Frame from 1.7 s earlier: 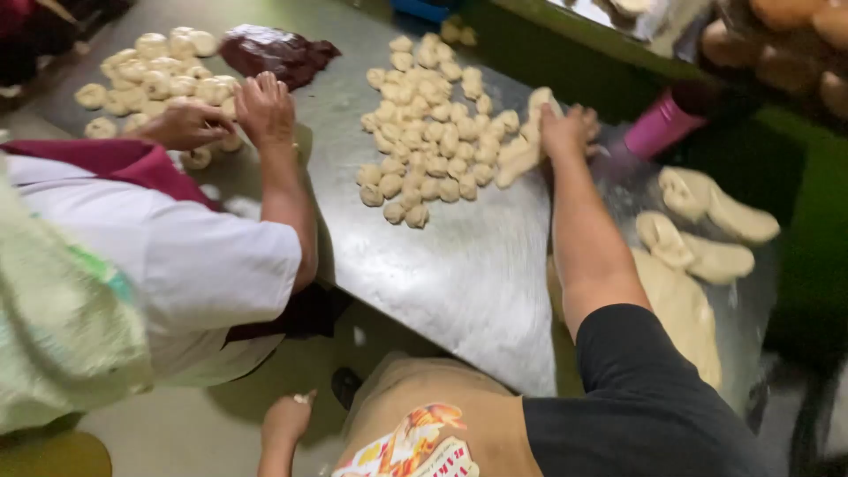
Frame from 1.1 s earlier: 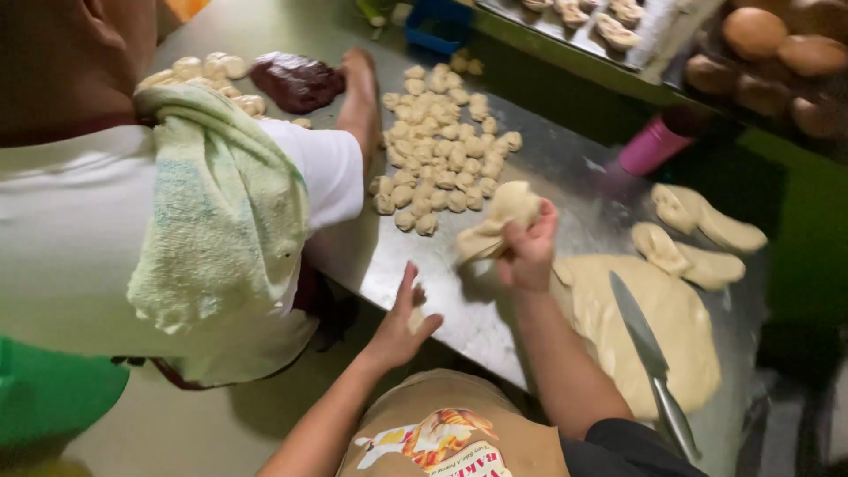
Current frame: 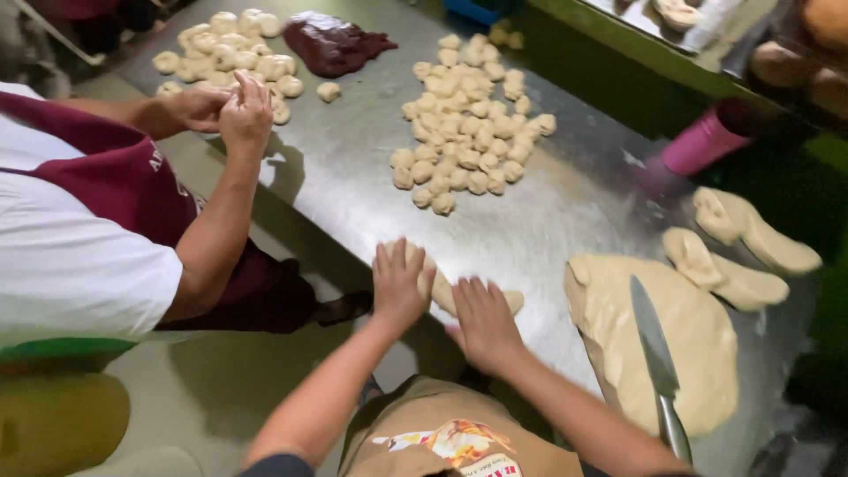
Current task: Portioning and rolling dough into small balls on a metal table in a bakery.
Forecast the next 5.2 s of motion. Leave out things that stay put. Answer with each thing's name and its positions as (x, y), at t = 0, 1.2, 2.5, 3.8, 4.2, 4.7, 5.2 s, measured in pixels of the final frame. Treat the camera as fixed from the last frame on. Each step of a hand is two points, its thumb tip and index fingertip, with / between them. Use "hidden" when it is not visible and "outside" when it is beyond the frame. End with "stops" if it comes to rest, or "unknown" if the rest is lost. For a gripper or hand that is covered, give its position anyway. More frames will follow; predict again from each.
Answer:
long strip of dough: (445, 290) (455, 260) (394, 254) (381, 252) (389, 251) (386, 246) (376, 245)
left hand: (435, 271)/(422, 251) (445, 251)/(434, 217) (496, 220)/(492, 238) (506, 226)/(466, 208) (476, 234)/(469, 232) (490, 222)/(456, 193) (472, 240)/(466, 241)
right hand: (445, 327)/(455, 287) (479, 272)/(515, 252) (489, 215)/(494, 233) (562, 122)/(598, 88) (473, 219)/(460, 213) (578, 126)/(645, 106) (449, 201)/(465, 230)

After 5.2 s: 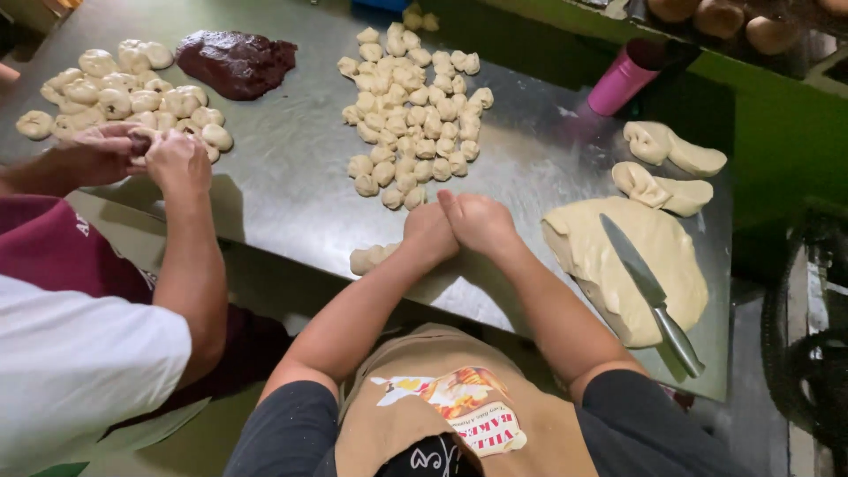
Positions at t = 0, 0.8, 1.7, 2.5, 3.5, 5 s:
long strip of dough: (374, 258) (385, 259) (415, 221) (442, 212) hidden hidden
left hand: (467, 225)/(457, 228) (454, 234)/(435, 223) (430, 240)/(422, 225) (458, 212)/(427, 166) (421, 229)/(404, 171) (437, 242)/(428, 237)
right hand: (438, 194)/(455, 217) (446, 210)/(430, 204) (431, 214)/(412, 205) (459, 192)/(444, 177) (413, 207)/(406, 195) (417, 206)/(411, 218)

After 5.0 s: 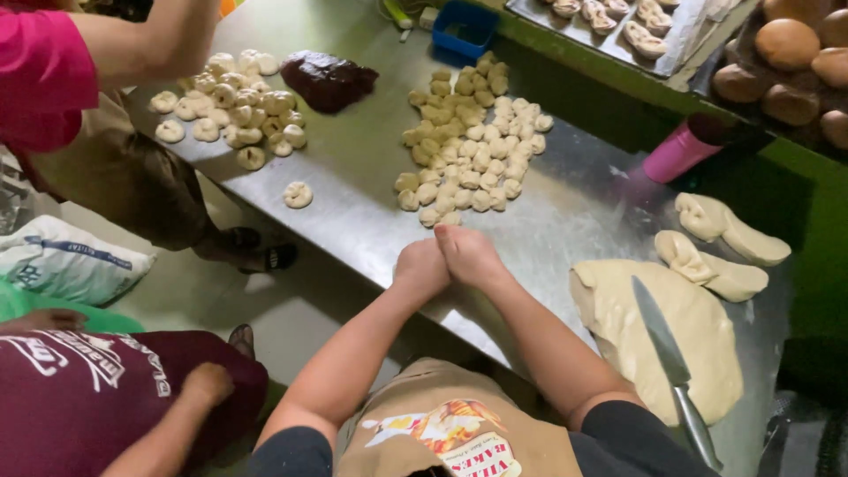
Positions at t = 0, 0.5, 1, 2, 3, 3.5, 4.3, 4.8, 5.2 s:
long strip of dough: hidden hidden (439, 256) (443, 279) (377, 351) (345, 385) (382, 401) (407, 412) (505, 358)
left hand: (453, 264)/(447, 259) (496, 248)/(449, 239) (448, 270)/(438, 237) (448, 294)/(435, 252) (421, 299)/(411, 301) (360, 369)/(341, 376) (438, 400)/(430, 396) (428, 398)/(429, 378) (525, 359)/(513, 341)
right hand: (438, 225)/(433, 236) (541, 175)/(547, 125) (450, 251)/(442, 242) (499, 165)/(494, 143) (422, 380)/(442, 388) (513, 82)/(536, 68) (420, 400)/(423, 371) (460, 445)/(452, 382) (578, 417)/(575, 367)

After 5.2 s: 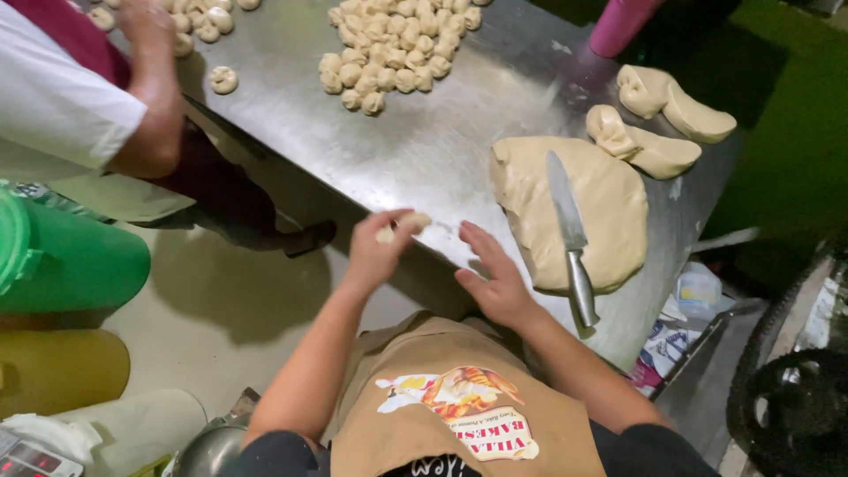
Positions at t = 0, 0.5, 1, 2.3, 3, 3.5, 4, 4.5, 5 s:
long strip of dough: (401, 227) (462, 155) hidden hidden hidden hidden hidden hidden hidden
kitchen knife with metal handle: (571, 236) (570, 224) (549, 166) (602, 195) stops
short strip of dough: hidden hidden (527, 169) (442, 190) (402, 159) (409, 180) (404, 139) (406, 190) (357, 135)
left hand: (419, 227)/(413, 213) (478, 155)/(473, 126) (518, 174)/(516, 150) (447, 194)/(450, 158) (420, 176)/(434, 143) (404, 237)/(412, 184) (397, 167)/(392, 106) (421, 226)/(417, 169) (421, 130)/(419, 148)
right hand: (457, 275)/(460, 230) (567, 281)/(591, 239) (535, 189)/(546, 196) (471, 265)/(481, 235) (431, 173)/(460, 155) (433, 212)/(434, 181) (407, 133)/(423, 110) (442, 201)/(449, 186) (408, 119)/(423, 136)

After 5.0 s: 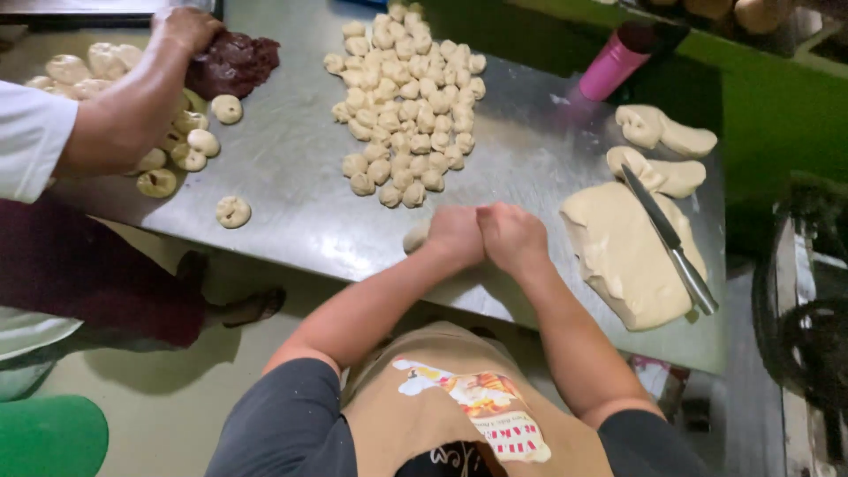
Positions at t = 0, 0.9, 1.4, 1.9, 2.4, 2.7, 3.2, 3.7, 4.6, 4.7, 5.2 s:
short strip of dough: (419, 240) (431, 232) (439, 227) (446, 225) (453, 223) (451, 252) (385, 225) (448, 241) (479, 233) (479, 227) (464, 246)
left hand: (488, 221)/(481, 235) (469, 210)/(454, 228) (484, 242)/(434, 221) (456, 240)/(446, 241) (493, 229)/(445, 206) (461, 248)/(445, 206) (434, 212)/(423, 216) (457, 263)/(456, 238) (488, 228)/(473, 197) (482, 239)/(461, 229) (448, 227)/(421, 224)
right hand: (484, 217)/(491, 225) (458, 208)/(453, 210) (494, 172)/(528, 132) (439, 216)/(439, 226) (564, 120)/(632, 90) (456, 236)/(446, 232) (456, 316)/(477, 323) (462, 237)/(456, 227) (482, 227)/(474, 221) (499, 220)/(487, 215) (515, 254)/(489, 248)

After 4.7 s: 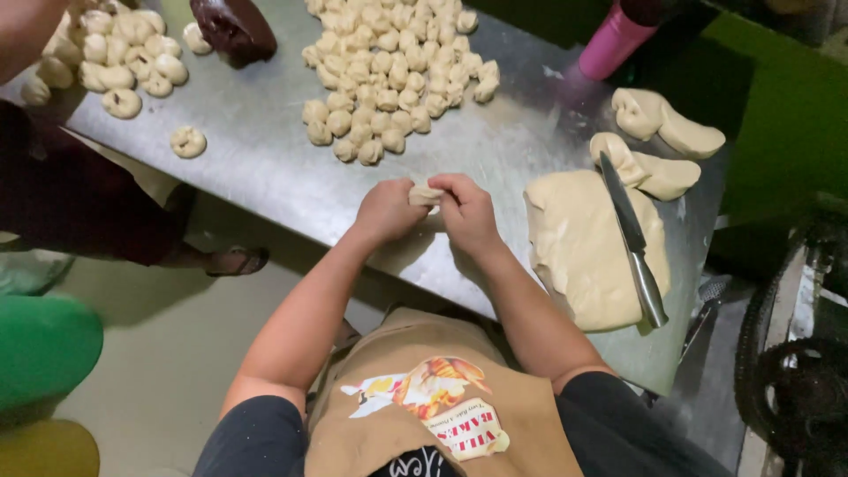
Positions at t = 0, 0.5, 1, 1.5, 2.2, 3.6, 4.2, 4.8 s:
short strip of dough: (425, 195) (406, 212) (388, 229) (417, 168) (467, 65) hidden hidden hidden
folded strip of dough: (645, 170) (645, 170) (645, 170) (645, 170) (645, 170) (626, 190) (424, 241) (407, 248)
left hand: (427, 209)/(413, 197) (393, 191)/(372, 185) (374, 237)/(378, 226) (389, 169)/(385, 189) (471, 69)/(455, 89) (668, 182)/(688, 102) (423, 243)/(420, 209) (377, 293)/(372, 237)
right hand: (444, 190)/(431, 182) (395, 213)/(382, 206) (408, 228)/(398, 211) (387, 272)/(387, 274) (552, 301)/(564, 265) (699, 232)/(735, 202) (424, 236)/(434, 206) (380, 268)/(407, 233)

